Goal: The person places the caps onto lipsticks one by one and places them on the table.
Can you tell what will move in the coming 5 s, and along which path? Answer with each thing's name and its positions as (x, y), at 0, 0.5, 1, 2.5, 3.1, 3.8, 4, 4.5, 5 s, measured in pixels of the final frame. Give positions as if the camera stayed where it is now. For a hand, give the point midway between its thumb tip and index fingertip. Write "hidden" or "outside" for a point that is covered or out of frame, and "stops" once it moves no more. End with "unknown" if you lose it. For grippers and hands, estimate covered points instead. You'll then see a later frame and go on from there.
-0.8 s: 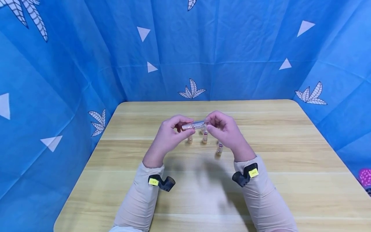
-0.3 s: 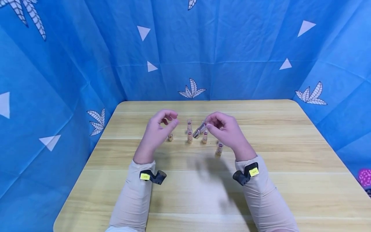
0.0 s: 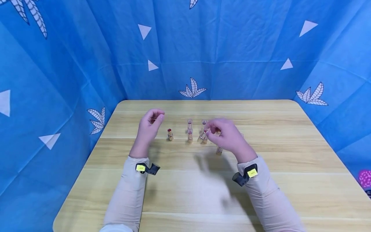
gold lipstick with clear cap: (203, 135) (207, 146) (206, 147) stops
clear plastic lipstick cap: hidden (240, 138) (240, 138) (240, 138) (240, 138) (240, 138) (240, 138) (239, 137) (246, 130)
left hand: (160, 115) (156, 124) (157, 126) (168, 133) (170, 135) (169, 136) (169, 136) (169, 136) (168, 132)
right hand: (204, 132) (206, 142) (204, 144) (241, 126) (235, 135) (236, 138) (236, 138) (236, 136) (247, 126)

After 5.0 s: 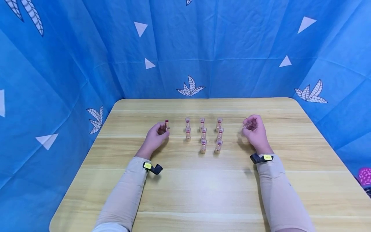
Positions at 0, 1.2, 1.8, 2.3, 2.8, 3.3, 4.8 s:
gold lipstick with red tip: (168, 126) (185, 113) (196, 118) (197, 118) (199, 118) (199, 117) (187, 126)
clear plastic lipstick cap: (244, 128) (231, 106) (216, 111) (211, 113) (208, 115) (206, 115) (188, 122)
left hand: (166, 130) (179, 116) (188, 122) (190, 122) (191, 122) (191, 121) (185, 131)
right hand: (244, 125) (233, 105) (218, 109) (209, 113) (207, 114) (205, 114) (226, 105)

